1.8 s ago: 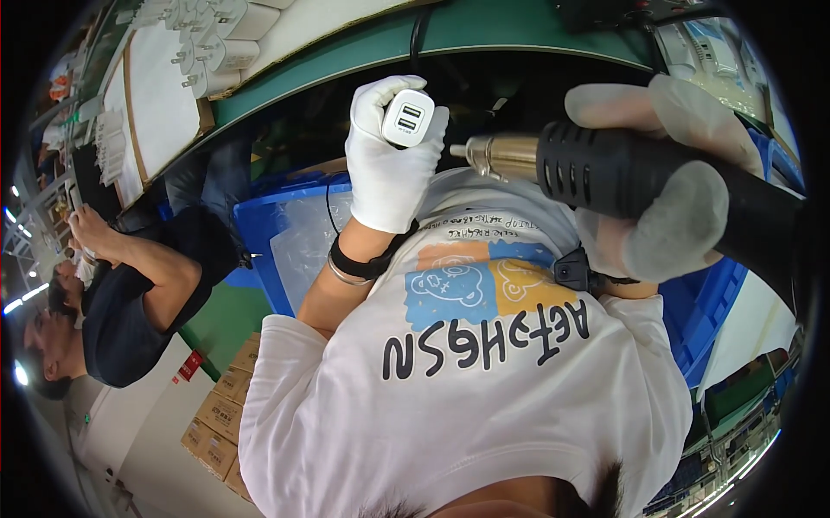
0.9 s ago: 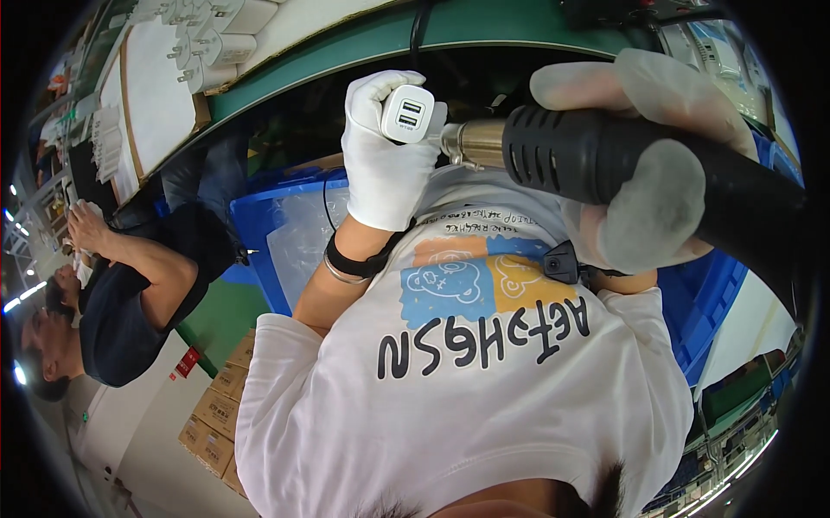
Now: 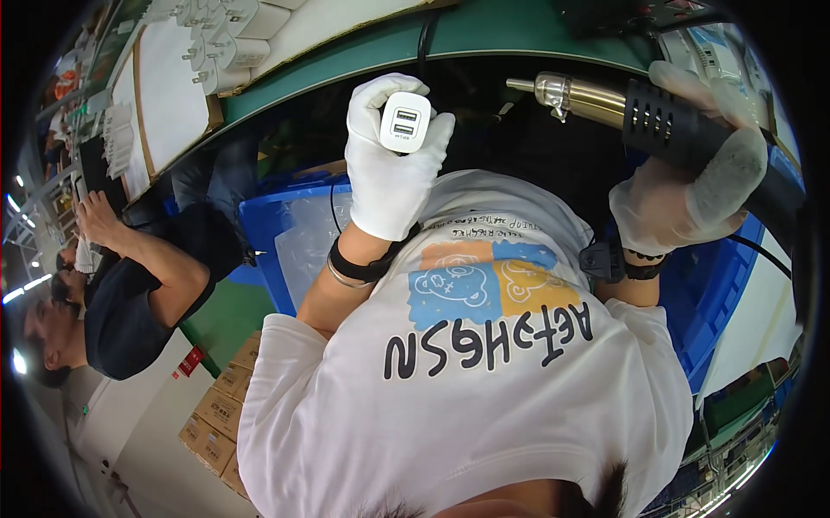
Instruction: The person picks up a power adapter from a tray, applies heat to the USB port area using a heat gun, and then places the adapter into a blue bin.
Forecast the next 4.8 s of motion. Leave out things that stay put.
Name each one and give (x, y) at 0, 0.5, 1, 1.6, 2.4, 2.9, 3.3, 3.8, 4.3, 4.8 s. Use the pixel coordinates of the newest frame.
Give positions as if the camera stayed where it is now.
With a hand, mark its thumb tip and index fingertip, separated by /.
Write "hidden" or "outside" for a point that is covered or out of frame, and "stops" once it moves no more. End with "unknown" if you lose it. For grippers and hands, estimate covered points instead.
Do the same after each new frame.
black heat gun with metal nozzle: (670, 127) (669, 131) (664, 138) (668, 138) (696, 151) (731, 164) (769, 178) hidden hidden hidden
white dual-USB power adapter: (405, 122) (405, 119) (404, 121) (403, 144) (396, 115) (411, 88) (353, 75) (371, 27) (189, 33) (155, 33)
left hand: (448, 126)/(410, 88) (449, 126)/(410, 84) (437, 117)/(414, 92) (327, 103)/(433, 117) (335, 95)/(419, 67) (419, 103)/(408, 41) (435, 89)/(349, 15) (462, 46)/outside (218, 55)/outside (167, 27)/(155, 22)
right hand: (759, 160)/(694, 80) (747, 171)/(693, 84) (750, 178)/(694, 86) (754, 168)/(693, 85) (772, 196)/(727, 103) unknown

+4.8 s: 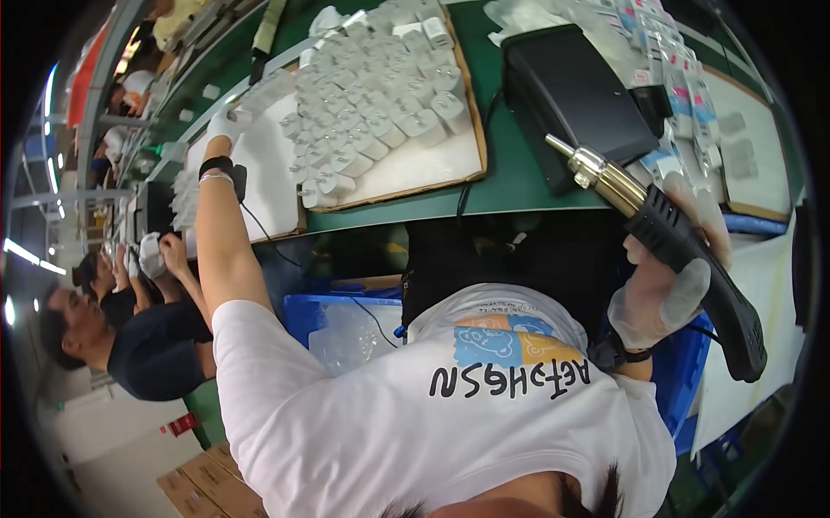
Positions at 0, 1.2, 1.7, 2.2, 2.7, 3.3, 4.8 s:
black heat gun with metal nozzle: (667, 233) (658, 225) (672, 251) (612, 283) (591, 274) (587, 259) (586, 262)
white dual-USB power adapter: (423, 127) (437, 154) (432, 192) (457, 237) (467, 243) (472, 248) (472, 248)
left hand: (250, 116)/(240, 105) (448, 175)/(421, 142) (457, 220)/(433, 165) (479, 263)/(459, 211) (484, 268)/(469, 219) (488, 272)/(476, 223) (484, 274)/(475, 223)
right hand: (705, 274)/(706, 191) (690, 270)/(689, 191) (710, 290)/(706, 213) (640, 253)/(625, 211) (614, 267)/(605, 227) (604, 271)/(626, 199) (612, 254)/(586, 218)

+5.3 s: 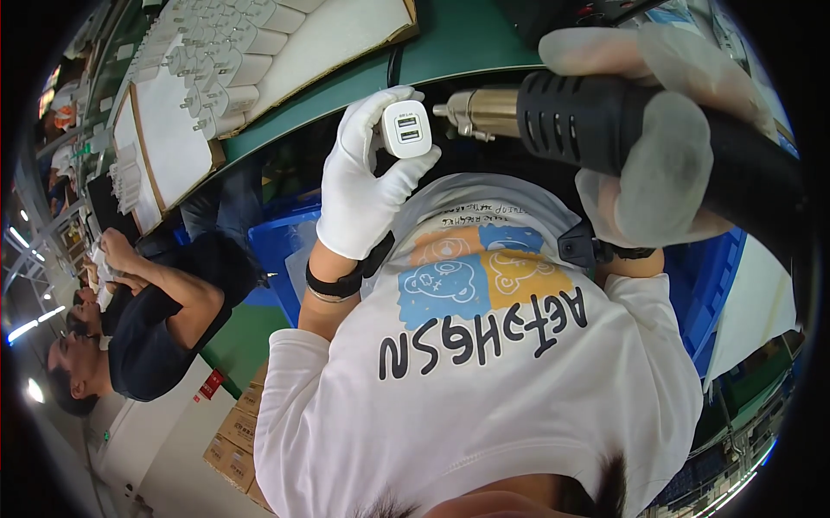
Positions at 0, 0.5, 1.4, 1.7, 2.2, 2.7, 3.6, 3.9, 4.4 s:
black heat gun with metal nozzle: (584, 122) (579, 130) (551, 114) (539, 111) (519, 111) (559, 107) (636, 128) (578, 153) (556, 143)
white dual-USB power adapter: (407, 129) (412, 131) (415, 128) (415, 128) (414, 128) (416, 129) (387, 124) stops
left hand: (432, 158)/(406, 93) (435, 158)/(410, 95) (442, 155)/(413, 98) (440, 156)/(415, 97) (437, 157)/(413, 98) (443, 154)/(411, 98) (434, 127)/(404, 99) stops
right hand: (619, 148)/(568, 69) (628, 151)/(578, 77) (601, 147)/(556, 60) (607, 147)/(572, 34) (570, 148)/(562, 0) (574, 151)/(597, 17) (664, 103)/(652, 33) (676, 137)/(642, 57) (616, 163)/(633, 62)

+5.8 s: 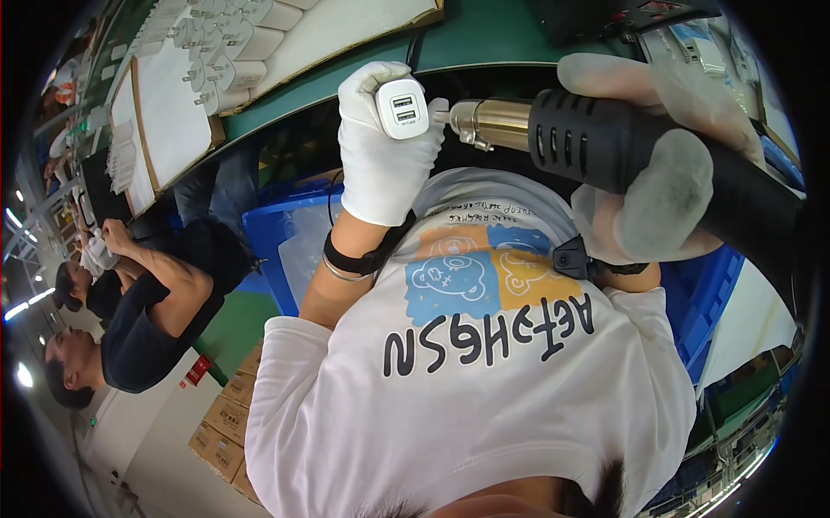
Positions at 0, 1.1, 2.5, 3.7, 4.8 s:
black heat gun with metal nozzle: (591, 142) (568, 145) (575, 137) (605, 147) (591, 109)
left hand: (442, 109)/(394, 71) (442, 108)/(394, 70) (444, 112)/(396, 72) (362, 75)/(447, 82) (416, 140)/(370, 89)
right hand: (604, 148)/(595, 77) (591, 152)/(600, 91) (593, 134)/(596, 90) (665, 157)/(638, 50) (707, 203)/(689, 53)

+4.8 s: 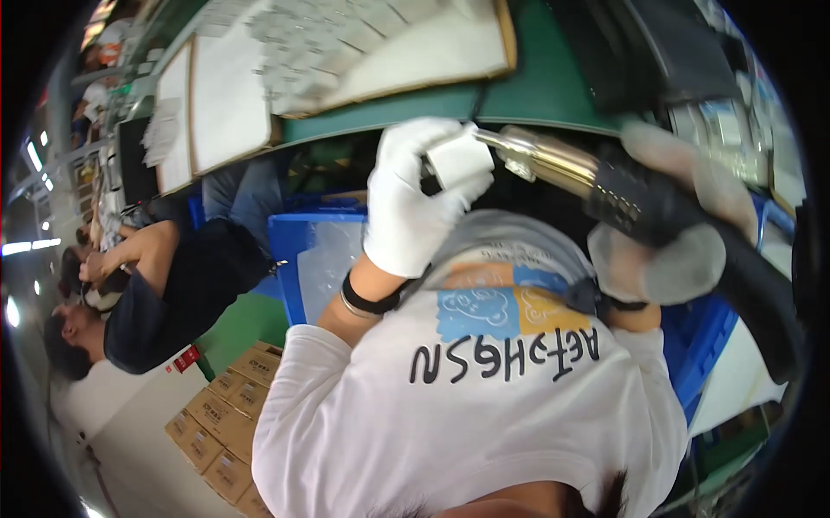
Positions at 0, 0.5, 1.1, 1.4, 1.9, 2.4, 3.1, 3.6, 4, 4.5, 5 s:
black heat gun with metal nozzle: (635, 198) (698, 208) (700, 200) (717, 203) (728, 250) (733, 256) (685, 255) (656, 239) (647, 229) (646, 228) (641, 223)
white dual-USB power adapter: (459, 159) (187, 52) hidden hidden hidden hidden hidden hidden hidden hidden hidden
white dual-USB power adapter: hidden outside outside outside (470, 12) (455, 37) (486, 168) (486, 170) (486, 171) (483, 170) hidden
left hand: (476, 184)/(449, 133) (195, 52)/(184, 40) (206, 42)/(188, 29) outside (474, 33)/(460, 8) (464, 64)/(450, 6) (507, 200)/(485, 141) (504, 200)/(486, 145) stops
right hand: (701, 269)/(709, 163) (742, 242)/(731, 180) (740, 237)/(749, 182) (755, 244)/(764, 187) (754, 296)/(773, 243) (767, 322)/(772, 239) (705, 231)/(764, 220) (657, 236)/(684, 171) (652, 239)/(650, 182) (634, 272)/(664, 186) (648, 253)/(641, 182)

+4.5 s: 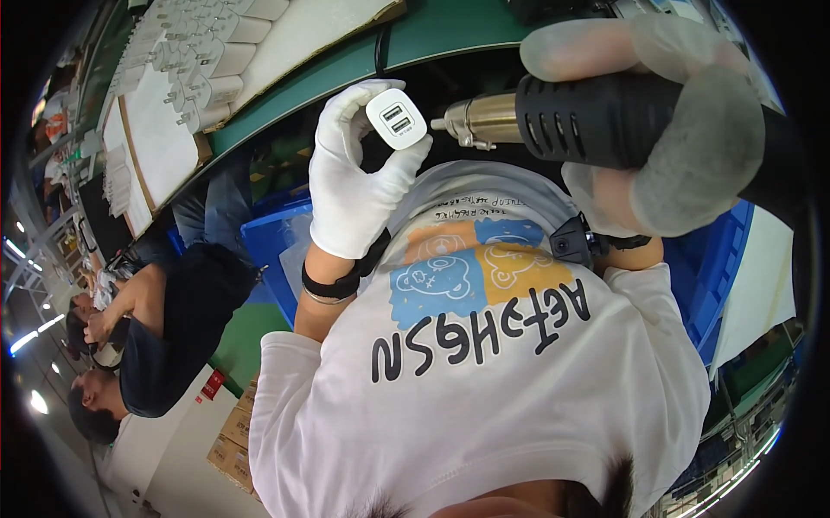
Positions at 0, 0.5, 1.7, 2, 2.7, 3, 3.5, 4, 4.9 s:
black heat gun with metal nozzle: (584, 120) (590, 124) (583, 125) (576, 143) (582, 131) (583, 138) (566, 155) (548, 171) (563, 162)
white dual-USB power adapter: (396, 119) hidden (400, 118) (402, 119) (388, 125) (392, 126) (391, 125) (388, 125) (374, 120)
right hand: (590, 188)/(583, 48) (614, 163)/(567, 66) (591, 156)/(542, 68) (588, 169)/(542, 75) (591, 165)/(553, 75) (566, 165)/(553, 77) (553, 174)/(538, 73) (545, 200)/(573, 103) (503, 235)/(495, 80)

